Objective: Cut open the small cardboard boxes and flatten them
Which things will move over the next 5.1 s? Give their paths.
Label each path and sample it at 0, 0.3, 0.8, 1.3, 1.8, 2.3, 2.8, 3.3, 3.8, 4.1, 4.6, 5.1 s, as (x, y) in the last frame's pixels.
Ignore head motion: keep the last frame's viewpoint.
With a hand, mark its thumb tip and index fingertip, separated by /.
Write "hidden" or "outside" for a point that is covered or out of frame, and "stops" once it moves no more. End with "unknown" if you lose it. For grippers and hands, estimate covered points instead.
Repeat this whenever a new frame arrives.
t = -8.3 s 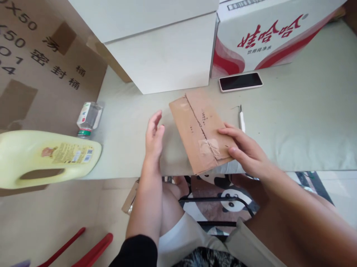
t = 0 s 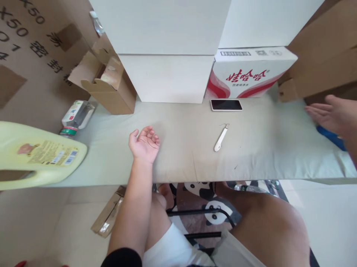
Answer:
small brown cardboard box: (109, 88) (109, 88) (109, 88) (121, 111) (185, 149) (193, 147) (187, 144) (195, 129) (190, 147) stops
white utility knife: (221, 139) (221, 139) (221, 139) (221, 139) (221, 139) (221, 139) (221, 139) (221, 139) (221, 139) (221, 139) (222, 139) (244, 162)
left hand: (137, 130)/(148, 129) (131, 130)/(140, 129) (115, 136)/(117, 137) (92, 151)/(97, 153) (116, 136)/(132, 129) (163, 133)/(157, 125) (150, 131)/(156, 129) (172, 136)/(180, 152) (175, 140)/(173, 131) stops
right hand: (317, 94)/(319, 101) (249, 113)/(249, 113) (133, 113)/(127, 107) (131, 122)/(131, 122) (220, 159)/(213, 159) (223, 154)/(219, 140) (226, 153)/(221, 136) (214, 168)/(210, 145) (216, 166)/(208, 156) (222, 146)/(220, 141) (219, 150)/(217, 147) (238, 180)/(247, 183)

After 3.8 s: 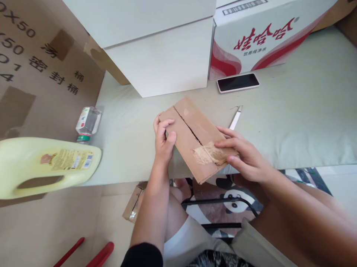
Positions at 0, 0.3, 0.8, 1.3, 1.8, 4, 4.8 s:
small brown cardboard box: (195, 139) (196, 140) (197, 140) (197, 139) (197, 139) (206, 128) (202, 121)
white utility knife: (235, 119) (235, 119) (233, 126) (262, 163) (247, 181) hidden hidden
left hand: (175, 133)/(174, 123) (173, 134)/(171, 123) (173, 133)/(172, 123) (174, 133)/(172, 123) (174, 133)/(173, 123) (164, 133)/(165, 131) (164, 128)/(164, 139)
right hand: (225, 159)/(216, 148) (234, 133)/(231, 128) (231, 137)/(228, 134) (255, 179)/(268, 183) (241, 170)/(232, 179) (233, 155)/(228, 149) (229, 135)/(233, 136)

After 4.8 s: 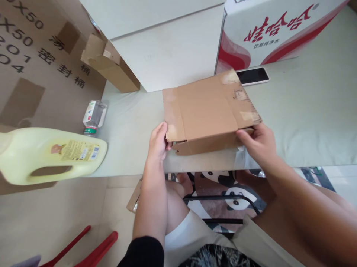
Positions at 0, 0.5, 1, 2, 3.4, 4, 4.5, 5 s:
small brown cardboard box: (209, 115) (210, 137) (197, 125) outside hidden hidden hidden hidden
small brown cardboard box: (113, 66) (113, 66) (113, 66) (113, 66) (102, 99) (179, 133) (200, 132) (202, 135)
right hand: (235, 130)/(239, 132) (260, 128)/(251, 132) (246, 124)/(250, 119) unknown

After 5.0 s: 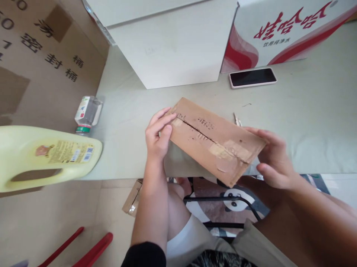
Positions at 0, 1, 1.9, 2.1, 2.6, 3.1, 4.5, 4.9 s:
small brown cardboard box: (213, 141) (222, 131) (215, 126) (217, 126) (219, 125) (219, 126) (214, 124) (201, 116)
white utility knife: (238, 121) (238, 121) (242, 130) (255, 119) (297, 168) (284, 181) (331, 143) (251, 132)
left hand: (170, 124)/(174, 116) (181, 124)/(178, 115) (189, 126)/(187, 113) (191, 126)/(190, 113) (192, 124)/(191, 112) (192, 125)/(191, 112) (187, 122)/(183, 110) (170, 119)/(169, 113)
right hand: (252, 162)/(252, 134) (246, 156)/(235, 133) (243, 142)/(241, 128) (261, 133)/(250, 126) (268, 180)/(269, 177) (276, 186)/(247, 167) (300, 133)/(292, 128) (252, 137)/(240, 129)

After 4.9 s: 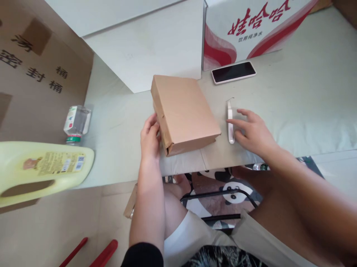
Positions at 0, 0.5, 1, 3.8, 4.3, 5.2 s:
small brown cardboard box: (184, 114) (188, 119) (198, 114) (168, 113) (178, 131) outside
left hand: (155, 120)/(155, 115) (143, 123)/(157, 117) (141, 122)/(147, 114) (130, 122)/(147, 123) (121, 124)/(139, 120) (136, 124)/(150, 119)
right hand: (236, 130)/(225, 123) (227, 140)/(218, 122) (223, 145)/(218, 133) (227, 128)/(225, 134) (224, 134)/(229, 145) outside

